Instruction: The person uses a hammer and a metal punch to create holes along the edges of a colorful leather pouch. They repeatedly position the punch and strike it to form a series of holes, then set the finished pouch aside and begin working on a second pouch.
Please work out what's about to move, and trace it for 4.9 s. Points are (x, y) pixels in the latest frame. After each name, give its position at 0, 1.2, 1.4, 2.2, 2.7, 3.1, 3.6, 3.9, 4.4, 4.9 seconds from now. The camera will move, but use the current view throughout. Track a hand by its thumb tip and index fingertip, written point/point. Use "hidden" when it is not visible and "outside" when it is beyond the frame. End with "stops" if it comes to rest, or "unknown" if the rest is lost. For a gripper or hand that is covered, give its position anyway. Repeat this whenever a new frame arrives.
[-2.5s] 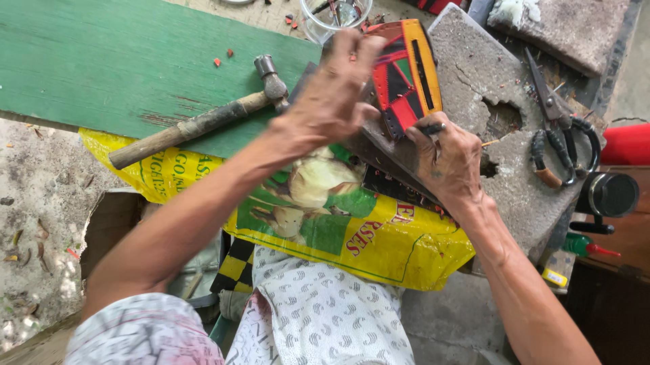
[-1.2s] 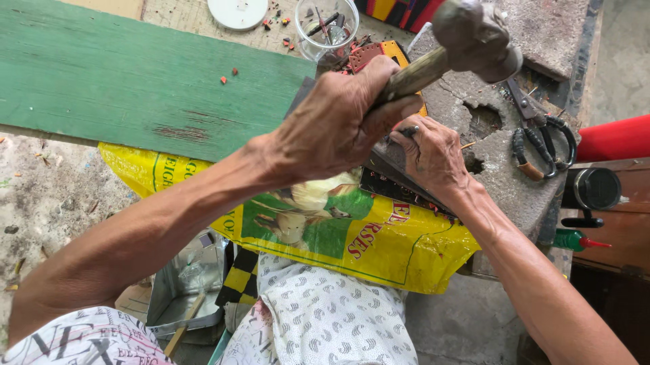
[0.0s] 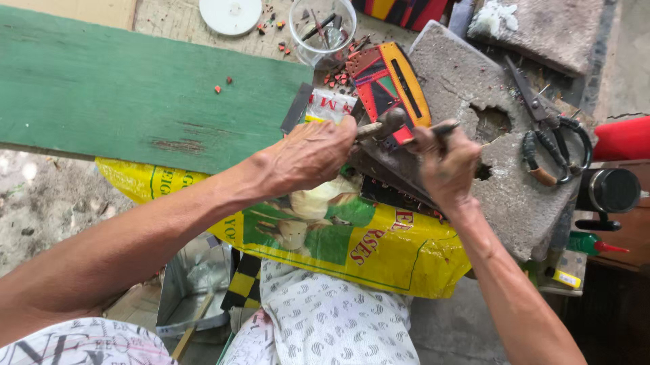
ball-peen hammer with wooden handle: (366, 130) (366, 127) (364, 128) (417, 50) (366, 112) (357, 115) (355, 120) (359, 119) (413, 113) (359, 124)
dark metal hole punch: (435, 133) (418, 126) (417, 128) (408, 126) (406, 123) (419, 114) (416, 121) (413, 126) stops
left hand: (340, 140)/(334, 133) (338, 148)/(334, 138) (340, 147)/(335, 138) (414, 75)/(398, 62) (343, 132)/(328, 134) (344, 138)/(329, 128) (343, 141)/(328, 129) (349, 136)/(331, 126) (396, 128)/(372, 112) (334, 143)/(319, 133)
right hand: (419, 123)/(424, 131) (407, 125)/(408, 123) (402, 126)/(408, 129) (395, 127)/(403, 128) (398, 131)/(405, 128) (412, 120)/(412, 121) (404, 122)/(411, 124) (400, 129)/(405, 128) (404, 130)/(409, 123) (405, 134)/(408, 131)

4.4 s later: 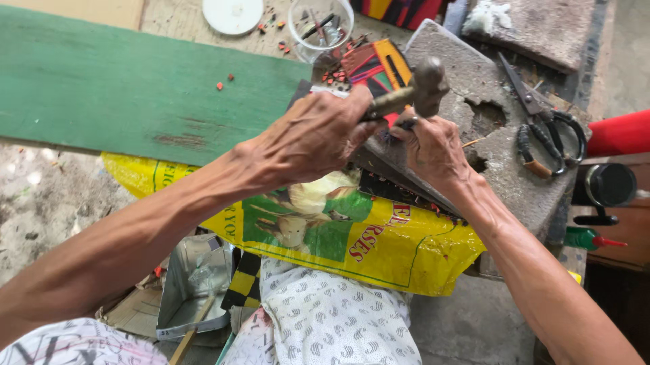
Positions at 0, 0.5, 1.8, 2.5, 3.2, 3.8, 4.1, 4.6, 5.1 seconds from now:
ball-peen hammer with wooden handle: (391, 101) (347, 117) (201, 123) (201, 123) (201, 123) (201, 123) (231, 115) (234, 120) (236, 131)
dark metal hole punch: (406, 124) (405, 125) (439, 131) (446, 139) (426, 120) (409, 116) (405, 116) (410, 114) (410, 110)
colorful patchwork leather pouch: (379, 73) (379, 73) (423, 88) (418, 100) (425, 100) stops
left hand: (385, 122)/(361, 107) (327, 139)/(313, 129) (380, 102)/(423, 64) (373, 119)/(416, 92) (371, 134)/(414, 101) (306, 99)/(312, 62) (266, 133)/(262, 101) (272, 134)/(267, 113) (270, 142)/(257, 118)
right hand: (397, 126)/(401, 119) (398, 130)/(401, 127) (444, 122)/(435, 133) (448, 132)/(439, 139) (422, 112)/(418, 117) (400, 113)/(401, 120) (388, 116)/(396, 119) (395, 116)/(397, 120) (395, 114)/(397, 119)

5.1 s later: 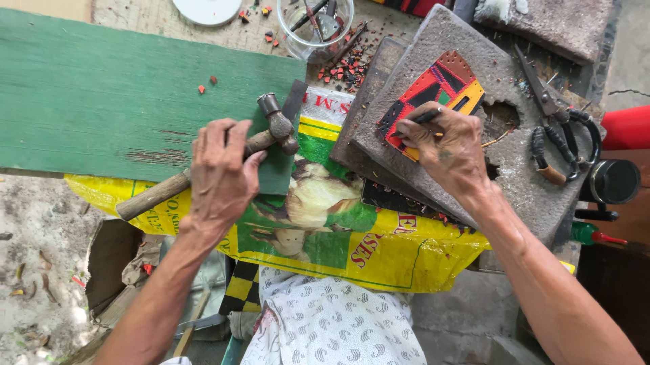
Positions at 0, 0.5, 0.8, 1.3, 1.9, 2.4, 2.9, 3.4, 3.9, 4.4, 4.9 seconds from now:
ball-peen hammer with wooden handle: (223, 162) (330, 146) (452, 154) (341, 144) (355, 116) (221, 161) stops
dark metal hole punch: (420, 120) (419, 122) (419, 128) (417, 129) (422, 135) (434, 131) (487, 146) (494, 144) (488, 143) (484, 145) (432, 150)
colorful patchwork leather pouch: (435, 99) (435, 99) (435, 99) (435, 99) (435, 99) (435, 99) (458, 102) (448, 111) (448, 112) (417, 108) (417, 101)
left hand: (263, 156)/(247, 130) (329, 155)/(309, 157) (419, 152)/(391, 133) (333, 159)/(318, 152) (352, 132)/(340, 125) (280, 144)/(276, 115) (406, 140)/(407, 107) (401, 171)/(408, 139) (404, 151)/(413, 131) (379, 113)/(379, 103) (353, 108)/(359, 108)
right hand: (404, 124)/(406, 128) (398, 127)/(405, 129) (402, 133)/(406, 128) (398, 132)/(407, 130) (401, 133)/(406, 131) (426, 128)/(422, 130) (511, 141)/(488, 136) (513, 137)/(491, 138) (509, 137)/(484, 136) (501, 140)/(477, 136) (422, 146)/(417, 145)

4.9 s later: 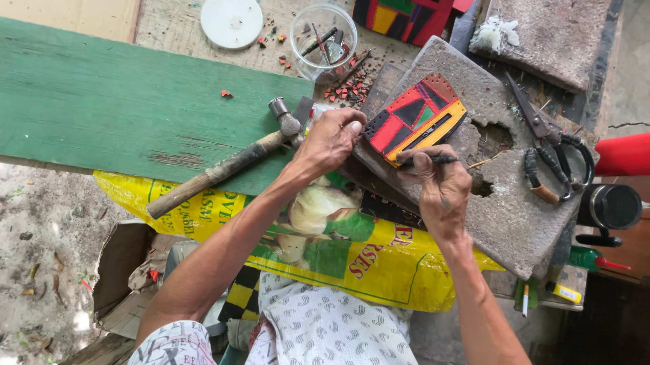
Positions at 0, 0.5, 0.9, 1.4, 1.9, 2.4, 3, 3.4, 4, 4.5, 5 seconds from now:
ball-peen hammer with wooden handle: (232, 165) (232, 165) (232, 165) (232, 165) (232, 165) (232, 165) (233, 161) (280, 130) (426, 101) (403, 125) (386, 135)
dark metal hole punch: (429, 160) (430, 157) (430, 157) (444, 158) (484, 154) (440, 147) (416, 142) (410, 139) (408, 138) (407, 138) (409, 148)
colorful patchwork leather pouch: (416, 118) (422, 113) (423, 114) (444, 112) (435, 125) (421, 108) (426, 114) stops
left hand: (358, 122)/(363, 123) (373, 113)/(372, 112) (378, 102)/(366, 126) (399, 131)/(394, 107) (383, 135)/(384, 118) (384, 139)/(385, 113) (284, 143)/(268, 106) (287, 143)/(264, 141) (401, 148)/(371, 139) (392, 148)/(364, 138) (375, 156)/(359, 141)
right hand: (419, 155)/(415, 156) (423, 152)/(417, 151) (424, 152)/(419, 152) (441, 154)/(432, 155) (491, 148)/(479, 152) (430, 144)/(424, 142) (401, 138)/(404, 140) (391, 140)/(402, 142) stops

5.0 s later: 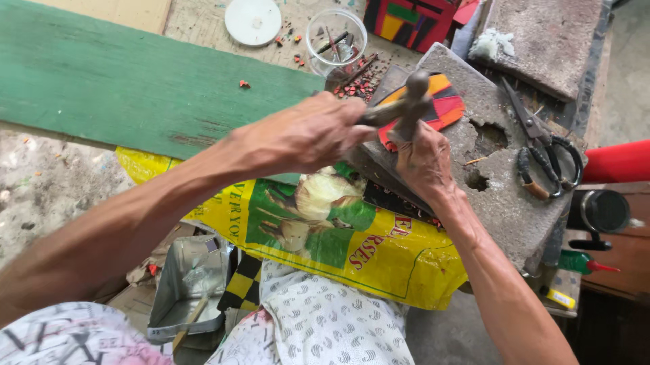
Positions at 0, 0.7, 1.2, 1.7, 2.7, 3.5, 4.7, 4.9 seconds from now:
ball-peen hammer with wooden handle: (384, 113) (230, 146) (230, 146) (230, 146) (229, 144) (384, 95) (366, 87) (366, 92)
dark metal hole punch: (405, 136) (420, 128) (479, 149) (466, 124) (408, 119) (404, 124) (407, 116) (409, 112)
left hand: (374, 129)/(360, 119) (380, 113)/(367, 100) (379, 144)/(395, 135) (359, 117)/(363, 104) (274, 141)/(253, 127) (379, 113)/(361, 103) (358, 110)/(338, 106) (358, 112)/(337, 105)
right hand: (392, 129)/(398, 129) (418, 120)/(413, 130) (493, 141)/(476, 147) (468, 119)/(460, 118) (400, 118)/(399, 124) (389, 122)/(393, 121) (392, 117)/(399, 122) (401, 116)/(403, 119)

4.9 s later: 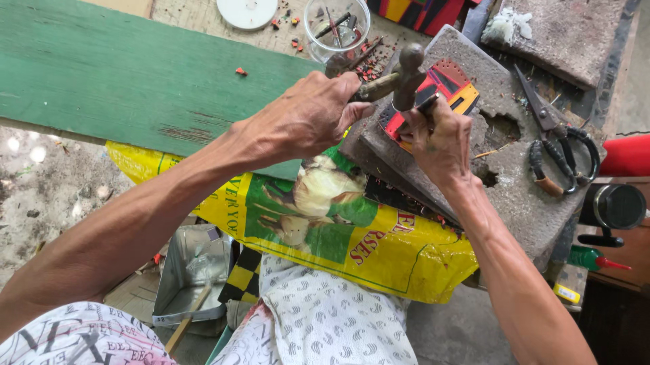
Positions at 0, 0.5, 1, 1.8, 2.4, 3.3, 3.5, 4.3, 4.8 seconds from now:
ball-peen hammer with wooden handle: (380, 87) (380, 85) (422, 75) (390, 100) (375, 112) (368, 109) (369, 110) (411, 99) (446, 56)
dark metal hole punch: (422, 107) (425, 115) (419, 120) (417, 120) (426, 115) (432, 114) (429, 119) (427, 128) (423, 127)
left hand: (370, 108)/(347, 99) (370, 104)/(348, 96) (403, 103)/(383, 98) (426, 37)/(419, 45) (362, 130)/(346, 120) (351, 130)/(338, 117) (352, 127)/(341, 116) (402, 109)/(384, 102) (437, 78)/(416, 73)
right hand: (413, 112)/(415, 114) (413, 117)/(414, 121) (405, 119)/(411, 123) (404, 121)/(414, 124) (414, 117)/(420, 120) (423, 114)/(422, 120) (417, 122)/(421, 123) (410, 130)/(416, 126) (406, 128)/(417, 130)

